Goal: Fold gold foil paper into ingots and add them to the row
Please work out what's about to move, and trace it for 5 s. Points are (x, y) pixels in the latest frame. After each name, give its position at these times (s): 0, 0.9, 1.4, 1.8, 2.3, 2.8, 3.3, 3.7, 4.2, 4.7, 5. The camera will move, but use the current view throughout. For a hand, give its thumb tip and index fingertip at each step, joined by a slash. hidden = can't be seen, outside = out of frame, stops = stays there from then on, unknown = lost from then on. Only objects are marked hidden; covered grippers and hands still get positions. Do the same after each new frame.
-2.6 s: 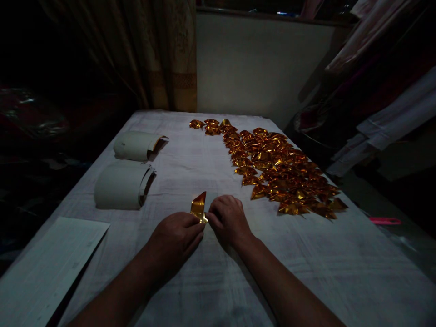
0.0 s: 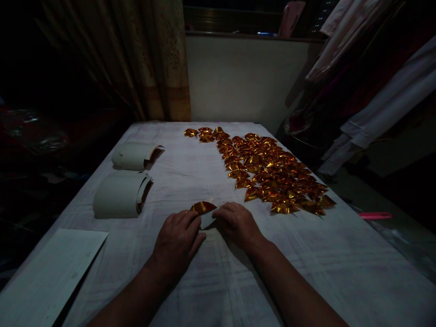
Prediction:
gold foil paper ingot: (204, 214) (202, 214) (202, 213) (201, 211) (202, 211) (202, 212) (198, 214) stops
left hand: (201, 230)/(202, 223) (200, 228)/(202, 233) (200, 226)/(204, 221) (200, 225)/(207, 222) (200, 224)/(207, 219) (196, 225)/(202, 223) (186, 225)/(195, 220) (181, 220)/(185, 204) (187, 221)/(192, 217) stops
right hand: (217, 220)/(213, 220) (209, 225)/(209, 226) (208, 222)/(210, 223) (208, 220)/(210, 222) (205, 220)/(210, 217) (211, 218)/(210, 216) (204, 225)/(200, 224) (200, 229)/(200, 225) (195, 234)/(199, 223) (193, 228)/(198, 221) (196, 226)/(200, 222)

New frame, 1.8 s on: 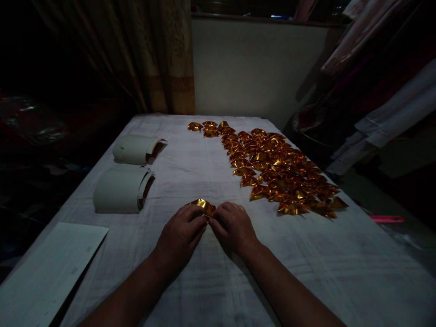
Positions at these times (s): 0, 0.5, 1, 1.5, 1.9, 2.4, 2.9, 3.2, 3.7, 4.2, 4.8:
left hand: (204, 223)/(211, 220) (204, 223)/(211, 217) (199, 223)/(205, 221) (189, 223)/(198, 218) (184, 217)/(188, 201) (190, 219)/(195, 215) (192, 224)/(196, 213) (190, 222)/(197, 214) (187, 220)/(198, 213) (191, 224)/(194, 214) (193, 215)/(194, 214)
right hand: (211, 218)/(213, 220) (208, 218)/(214, 216) (214, 216)/(213, 214) (207, 223)/(203, 222) (204, 227)/(204, 223) (198, 232)/(202, 221) (196, 225)/(201, 219) (199, 224)/(203, 220) (201, 222)/(202, 220) (204, 224)/(202, 218) (203, 221)/(203, 216)

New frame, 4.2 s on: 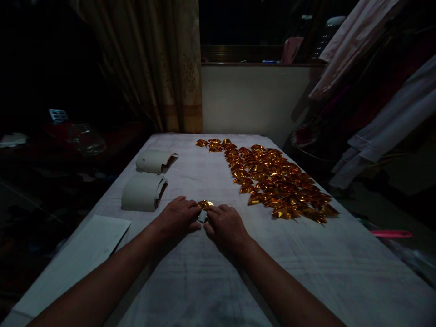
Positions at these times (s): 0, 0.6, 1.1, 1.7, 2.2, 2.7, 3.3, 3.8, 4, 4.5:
left hand: (197, 223)/(199, 215) (198, 215)/(200, 214) (201, 216)/(199, 217) (201, 209)/(200, 212) (197, 208)/(196, 211) (198, 217)/(204, 212) (201, 226)/(207, 212) (199, 232)/(207, 217) (198, 234)/(206, 219) (194, 240)/(201, 223)
right hand: (207, 223)/(206, 219) (207, 220)/(207, 216) (214, 219)/(211, 218) (213, 214)/(214, 216) (215, 211)/(213, 211) (209, 219)/(207, 207) (207, 223)/(211, 205) (207, 229)/(205, 209) (205, 231)/(203, 212) (199, 228)/(199, 211)

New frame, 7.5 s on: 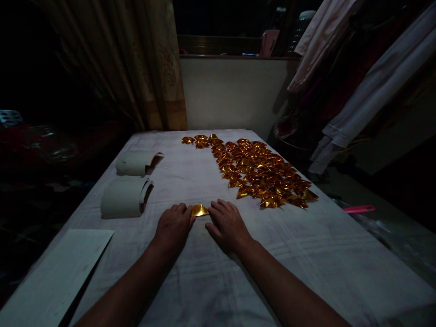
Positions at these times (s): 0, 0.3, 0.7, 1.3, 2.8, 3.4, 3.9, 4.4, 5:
gold foil paper ingot: (200, 211) (199, 212) (199, 217) (199, 216) (201, 217) (200, 213) (196, 199) stops
left hand: (192, 216)/(191, 210) (190, 213)/(189, 217) (190, 214)/(190, 210) (198, 232)/(201, 217) (191, 223)/(193, 216) (191, 218)/(189, 216) (188, 202)/(188, 199) (185, 200)/(185, 204) (185, 200)/(184, 207)
right hand: (207, 224)/(205, 210) (209, 216)/(205, 214) (208, 209)/(212, 214) (199, 235)/(200, 213) (211, 231)/(210, 212) (210, 201)/(208, 207) (207, 198)/(202, 197) (207, 198)/(201, 197) (208, 197)/(204, 200)

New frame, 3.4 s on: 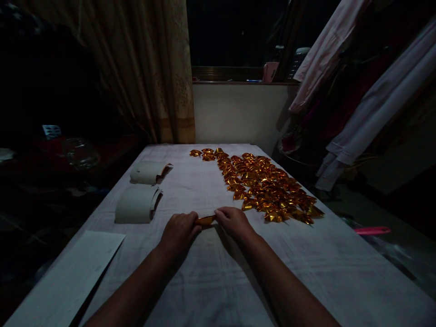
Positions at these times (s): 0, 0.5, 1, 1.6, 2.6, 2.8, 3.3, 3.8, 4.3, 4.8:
gold foil paper ingot: (206, 221) (203, 208) (202, 207) (203, 209) (202, 208) (201, 207) (196, 167) (194, 157) stops
left hand: (197, 226)/(195, 224) (195, 210)/(195, 207) (192, 208)/(192, 212) (192, 209)/(191, 215) (193, 209)/(192, 214) (191, 207)/(190, 212) (176, 192)/(179, 203) stops
right hand: (216, 211)/(213, 216) (213, 208)/(207, 206) (213, 207)/(207, 206) (214, 206)/(209, 209) (212, 207)/(208, 211) (213, 208)/(210, 211) (206, 169)/(207, 172) (200, 156)/(203, 159) (201, 161)/(202, 163) (196, 173)/(196, 170)

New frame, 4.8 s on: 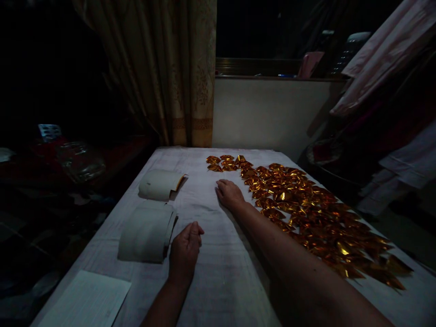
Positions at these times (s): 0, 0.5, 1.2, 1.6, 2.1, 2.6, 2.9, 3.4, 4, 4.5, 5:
gold foil sheet with pale backing: (145, 232) (145, 232) (145, 232) (145, 232) (145, 232) (145, 232) (158, 219) (153, 225) (158, 228) (156, 232) (155, 225)
left hand: (196, 223)/(200, 238) (196, 224)/(201, 239) (196, 224)/(202, 239) (196, 223)/(202, 239) (193, 224)/(191, 222) (167, 236)/(157, 218) (163, 241)/(158, 220) (159, 241)/(159, 249) (156, 227)/(155, 237) (159, 231)/(153, 241) (158, 225)/(150, 233)
right hand: (217, 189)/(215, 184) (210, 177)/(209, 172) (211, 178)/(210, 178) (200, 193)/(196, 191) (212, 225)/(205, 221) (229, 249)/(219, 244) stops

